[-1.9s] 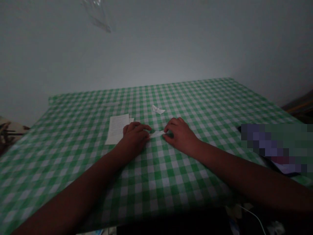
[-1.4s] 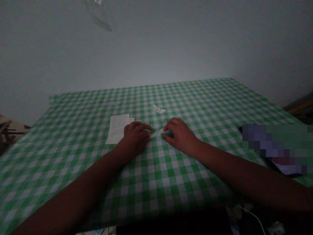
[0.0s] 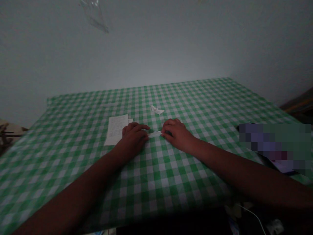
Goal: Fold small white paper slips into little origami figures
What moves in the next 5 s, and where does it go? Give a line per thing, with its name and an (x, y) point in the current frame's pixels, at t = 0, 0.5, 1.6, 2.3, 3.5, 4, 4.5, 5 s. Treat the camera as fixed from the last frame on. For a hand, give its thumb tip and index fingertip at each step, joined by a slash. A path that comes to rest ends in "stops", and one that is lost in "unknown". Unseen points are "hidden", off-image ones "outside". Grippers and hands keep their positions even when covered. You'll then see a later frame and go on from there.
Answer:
small white paper slip: (155, 134) (155, 132) (158, 138) (160, 140) (160, 139) (158, 143) stops
left hand: (147, 137)/(148, 139) (147, 136)/(148, 138) (144, 141)/(158, 138) (150, 142)/(160, 139) (150, 143)/(161, 140) (154, 147)/(157, 142) (155, 145)/(158, 144) (155, 145)/(158, 144)
right hand: (163, 134)/(162, 134) (162, 133)/(162, 135) (166, 141)/(163, 142) (163, 139)/(162, 140) (163, 136)/(162, 138) (165, 132)/(163, 133) (162, 151)/(161, 153) (160, 149)/(160, 151)

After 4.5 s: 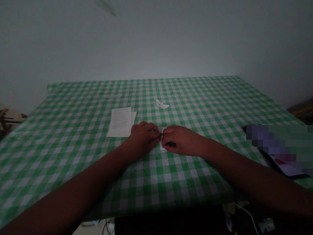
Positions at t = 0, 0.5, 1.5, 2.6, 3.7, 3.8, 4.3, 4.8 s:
right hand: (165, 147)/(164, 149) (163, 145)/(162, 147) (166, 133)/(167, 129) (168, 133)/(165, 133) (168, 134)/(164, 136) (168, 134)/(165, 136) (173, 141)/(169, 146) (175, 133)/(172, 136)

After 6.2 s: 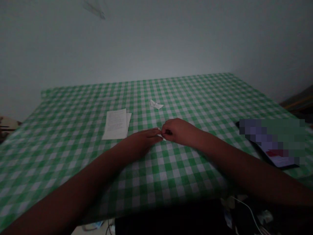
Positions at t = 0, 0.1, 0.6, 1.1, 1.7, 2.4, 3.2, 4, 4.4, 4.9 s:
left hand: (151, 143)/(164, 140) (151, 143)/(164, 140) (152, 143)/(166, 140) (152, 145)/(164, 141) (152, 150)/(164, 144) (159, 150)/(160, 148) (159, 150)/(163, 145) stops
right hand: (163, 135)/(164, 137) (164, 135)/(164, 136) (165, 136)/(164, 137) (167, 132)/(166, 133) (168, 132)/(169, 133) (165, 132)/(164, 131) (162, 130)/(163, 129) (165, 128)/(165, 127) (165, 130)/(162, 129) (164, 132)/(163, 132)

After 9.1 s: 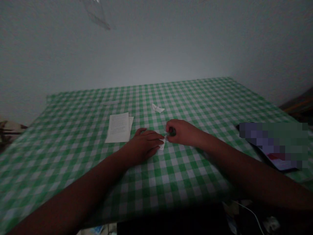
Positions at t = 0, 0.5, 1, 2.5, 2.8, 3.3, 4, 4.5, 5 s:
small white paper slip: (162, 143) (162, 144) (163, 145) (159, 141) (160, 137) (157, 133) stops
left hand: (159, 148)/(164, 145) (158, 148)/(165, 146) (159, 148)/(165, 146) (154, 141)/(159, 139) (155, 141)/(159, 135) (155, 140)/(158, 129) (157, 143)/(163, 134) (156, 143)/(157, 132) (158, 144)/(158, 132)
right hand: (169, 138)/(168, 134) (166, 139)/(168, 133) (167, 138)/(169, 133) (165, 138)/(167, 136) (165, 134)/(167, 134) (161, 137)/(165, 137) (158, 139)/(162, 136) (158, 141)/(156, 129) (159, 141)/(158, 134)

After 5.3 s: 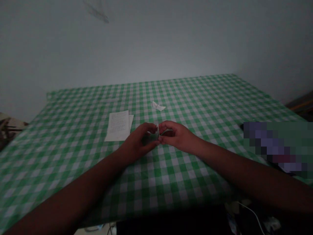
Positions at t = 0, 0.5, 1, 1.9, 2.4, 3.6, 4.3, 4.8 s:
small white paper slip: (158, 133) (159, 137) (158, 138) (157, 138) (157, 140) (158, 140) (156, 137) (158, 136)
left hand: (157, 143)/(157, 130) (158, 143)/(158, 129) (156, 144)/(158, 130) (153, 140)/(157, 132) (153, 141)/(158, 133) (157, 139)/(155, 135) (153, 135)/(150, 134) (152, 136)/(152, 135)
right hand: (159, 140)/(158, 132) (161, 139)/(156, 134) (160, 139)/(155, 133) (161, 139)/(156, 131) (160, 138)/(156, 133) (158, 145)/(159, 133) (160, 141)/(159, 127) (164, 138)/(163, 135)

